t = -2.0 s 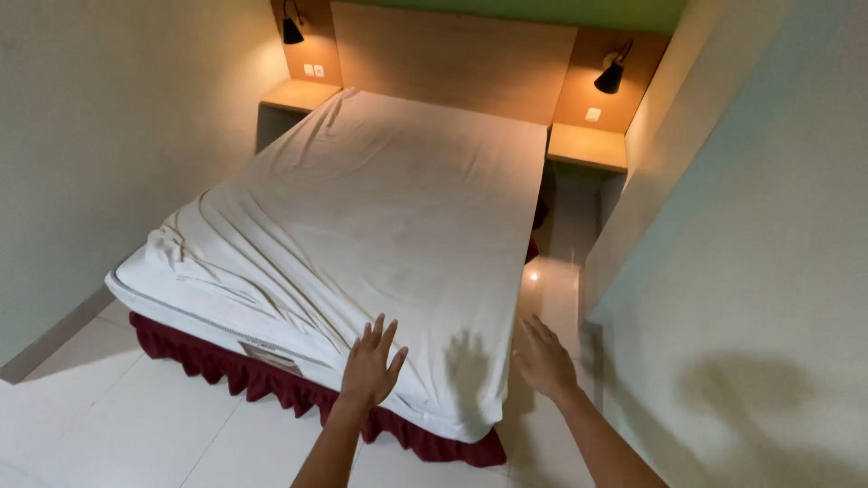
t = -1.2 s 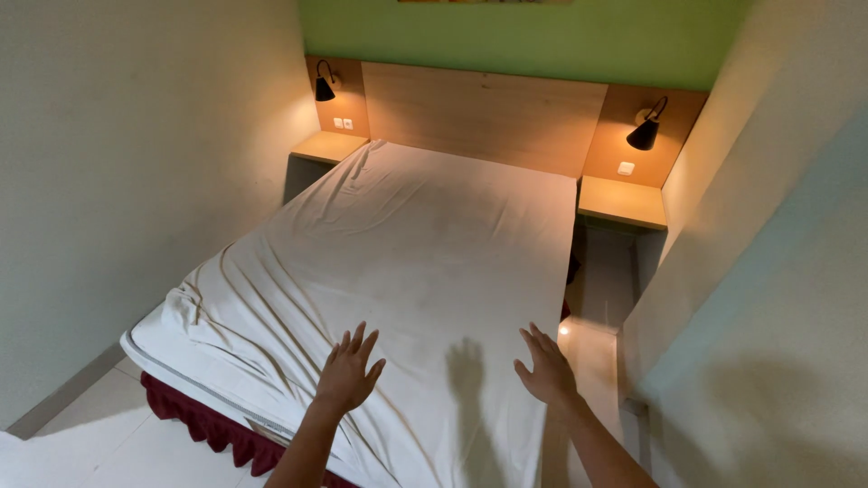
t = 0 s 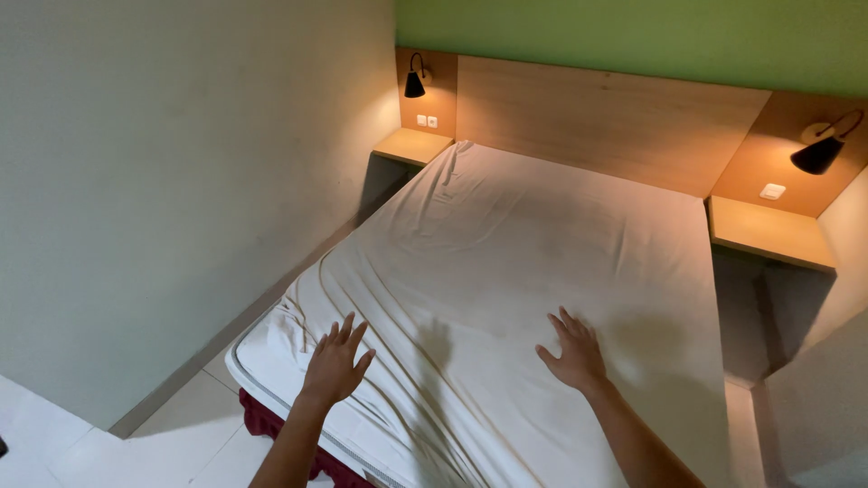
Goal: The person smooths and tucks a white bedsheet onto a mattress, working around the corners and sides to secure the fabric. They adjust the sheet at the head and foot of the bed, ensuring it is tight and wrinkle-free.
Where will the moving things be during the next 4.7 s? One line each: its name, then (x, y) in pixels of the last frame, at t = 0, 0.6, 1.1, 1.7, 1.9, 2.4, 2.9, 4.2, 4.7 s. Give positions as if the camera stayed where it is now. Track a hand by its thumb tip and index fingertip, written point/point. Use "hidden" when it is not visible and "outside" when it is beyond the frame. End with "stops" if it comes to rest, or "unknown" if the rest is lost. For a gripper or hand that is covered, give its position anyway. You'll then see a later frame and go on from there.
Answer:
left hand: (371, 351)/(362, 322) (345, 295)/(339, 274) (363, 263)/(363, 241) (395, 260)/(405, 233) (401, 272)/(415, 247) (378, 295)/(395, 272) (323, 285)/(340, 266) (262, 333)/(281, 320) (288, 344)/(306, 318)
right hand: (539, 348)/(552, 314) (492, 303)/(503, 276) (509, 293)/(530, 270) (489, 348)/(525, 333) (476, 370)/(514, 358) (422, 417)/(461, 407) (342, 422)/(380, 413) (261, 398)/(289, 393) (299, 376)/(320, 360)

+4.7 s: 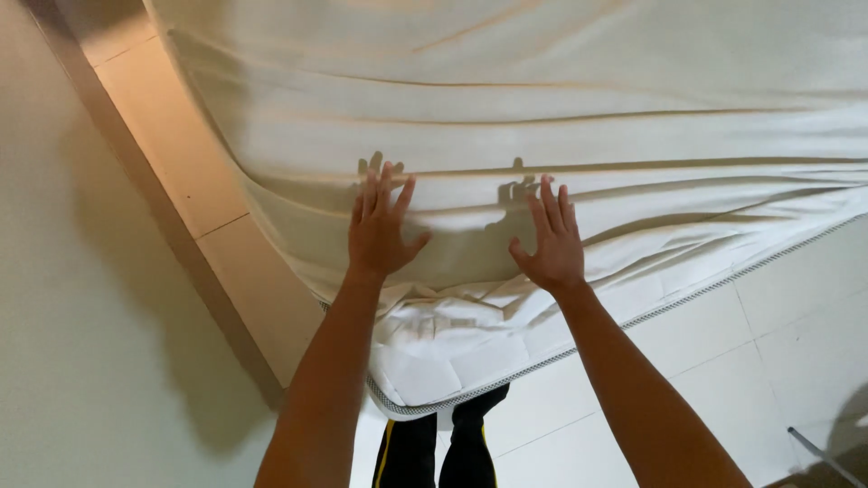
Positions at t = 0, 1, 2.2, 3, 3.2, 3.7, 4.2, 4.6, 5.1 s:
white bedsheet: (515, 108) (478, 144) (442, 144) (432, 142) (425, 142) (431, 145) (445, 162) (462, 185) (475, 186)
left hand: (429, 235)/(411, 173) (419, 262)/(407, 212) (368, 264)/(372, 255) (434, 351)/(413, 272) (433, 356)/(416, 277) (415, 320)/(423, 281) (402, 377)/(424, 355) (454, 424)/(447, 365) (456, 378)/(476, 346)
right hand: (514, 240)/(528, 193) (490, 261)/(514, 213) (450, 275)/(450, 254) (431, 297)/(439, 249) (432, 353)/(427, 270) (456, 316)/(460, 257) (478, 348)/(456, 299) (478, 391)/(463, 345) (494, 367)/(491, 329)

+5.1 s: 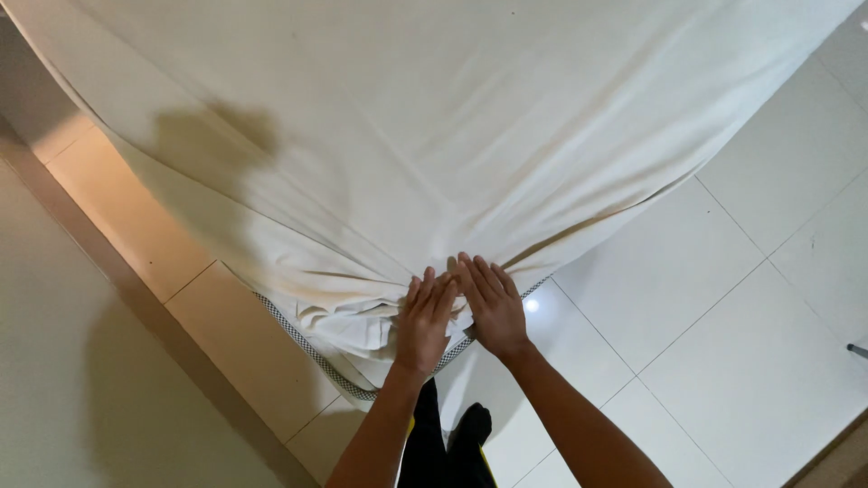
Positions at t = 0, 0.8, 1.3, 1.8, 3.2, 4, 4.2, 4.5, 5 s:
white bedsheet: (414, 122) (413, 128) (415, 140) (402, 141) (393, 129) (352, 144) (344, 156) (342, 157) (351, 139)
left hand: (441, 315)/(451, 279) (436, 308)/(447, 279) (433, 319)/(449, 278) (436, 317)/(455, 277) (428, 303)/(441, 268) (417, 295)/(427, 281) (414, 288)/(426, 280) (412, 288)/(424, 278) (345, 253)/(347, 251)
right hand: (473, 296)/(462, 260) (477, 288)/(459, 253) (475, 288)/(464, 256) (484, 292)/(472, 253) (461, 296)/(470, 254) (454, 292)/(454, 263) (436, 289)/(437, 259) (419, 284)/(427, 260) (431, 272)/(425, 249)

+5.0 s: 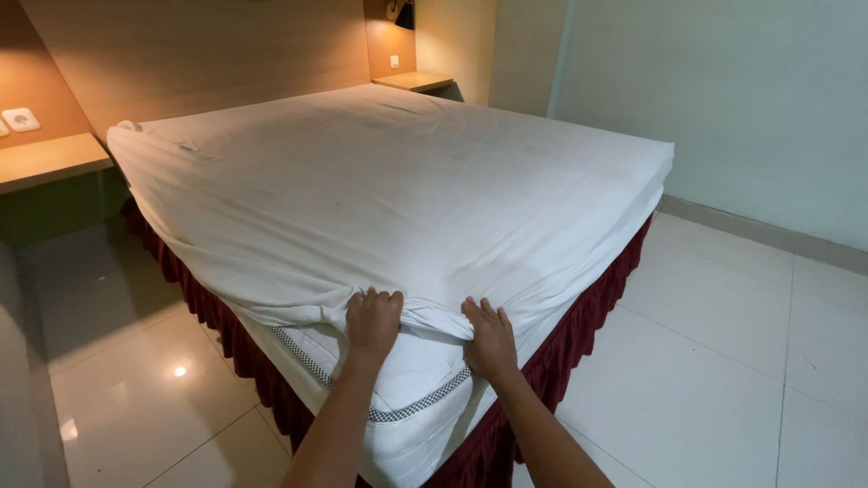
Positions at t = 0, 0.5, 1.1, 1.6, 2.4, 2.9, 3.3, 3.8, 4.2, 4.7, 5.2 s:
white bedsheet: (400, 183) (403, 187) (398, 185) (399, 186) (404, 187) (408, 191) (410, 195) (412, 200) (414, 200) (406, 196) (393, 193)
left hand: (390, 305)/(391, 306) (388, 346)/(396, 335) (389, 340)/(389, 320) (381, 328)/(386, 311) (322, 325)/(326, 308) (307, 364)/(318, 336) (308, 379)/(318, 346) (307, 376)/(315, 348) (308, 391)/(313, 354) (388, 367)/(376, 307) (366, 346)/(375, 319)
right hand: (475, 335)/(465, 304) (471, 334)/(462, 302) (403, 341)/(394, 300) (409, 339)/(395, 304) (410, 346)/(385, 306) (411, 349)/(381, 316) (411, 351)/(382, 324) (412, 351)/(381, 324) (410, 351)/(382, 324) (394, 353)/(379, 316) (408, 358)/(385, 325)

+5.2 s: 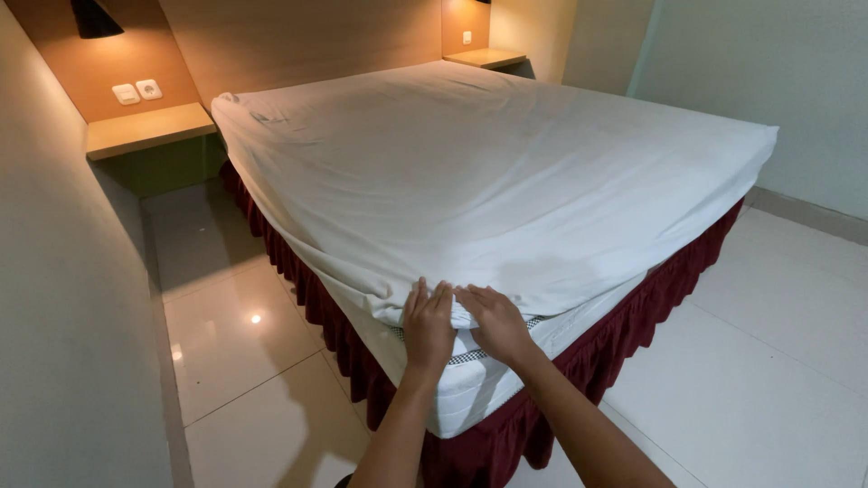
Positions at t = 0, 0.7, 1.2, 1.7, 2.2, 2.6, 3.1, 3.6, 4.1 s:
white bedsheet: (475, 165) (462, 173) (460, 178) (466, 178) (472, 179) (472, 178) (492, 171) (505, 141) (469, 218)
left hand: (438, 309)/(449, 284) (446, 317)/(461, 292) (450, 322)/(457, 294) (447, 319)/(456, 293) (450, 344)/(460, 317) (452, 346)/(466, 323) (490, 344)/(483, 314) (498, 314)/(486, 290) (532, 290)/(514, 278)
right hand: (477, 325)/(457, 291) (539, 340)/(524, 306) (503, 357)/(509, 301) (483, 323)/(465, 293) (495, 343)/(471, 313) (494, 345)/(471, 313) (478, 292)/(478, 277) (478, 277)/(480, 253) (514, 275)/(512, 253)

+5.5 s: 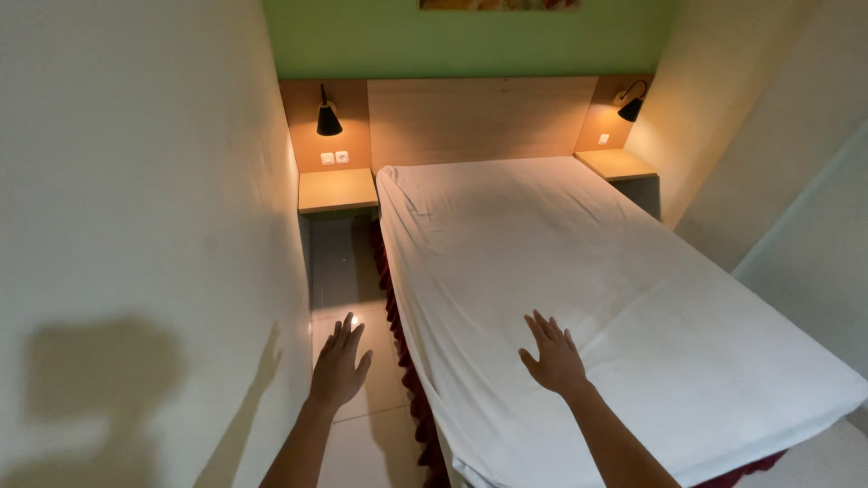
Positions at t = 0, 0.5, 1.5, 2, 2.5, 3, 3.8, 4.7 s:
white bedsheet: (570, 291) (570, 291) (570, 291) (570, 291) (570, 291) (570, 291) (444, 181) (430, 196)
left hand: (370, 349)/(361, 322) (343, 309)/(335, 285) (354, 225)/(346, 209) (348, 200)/(343, 187) (357, 185)/(355, 175) (367, 186)/(365, 177) (378, 211)/(380, 203) (389, 219)/(390, 208)
right hand: (521, 351)/(528, 316) (479, 306)/(487, 276) (445, 221)/(447, 203) (432, 202)/(436, 186) (422, 197)/(427, 185) (414, 198)/(418, 188) (395, 212)/(403, 198) (388, 216)/(396, 200)

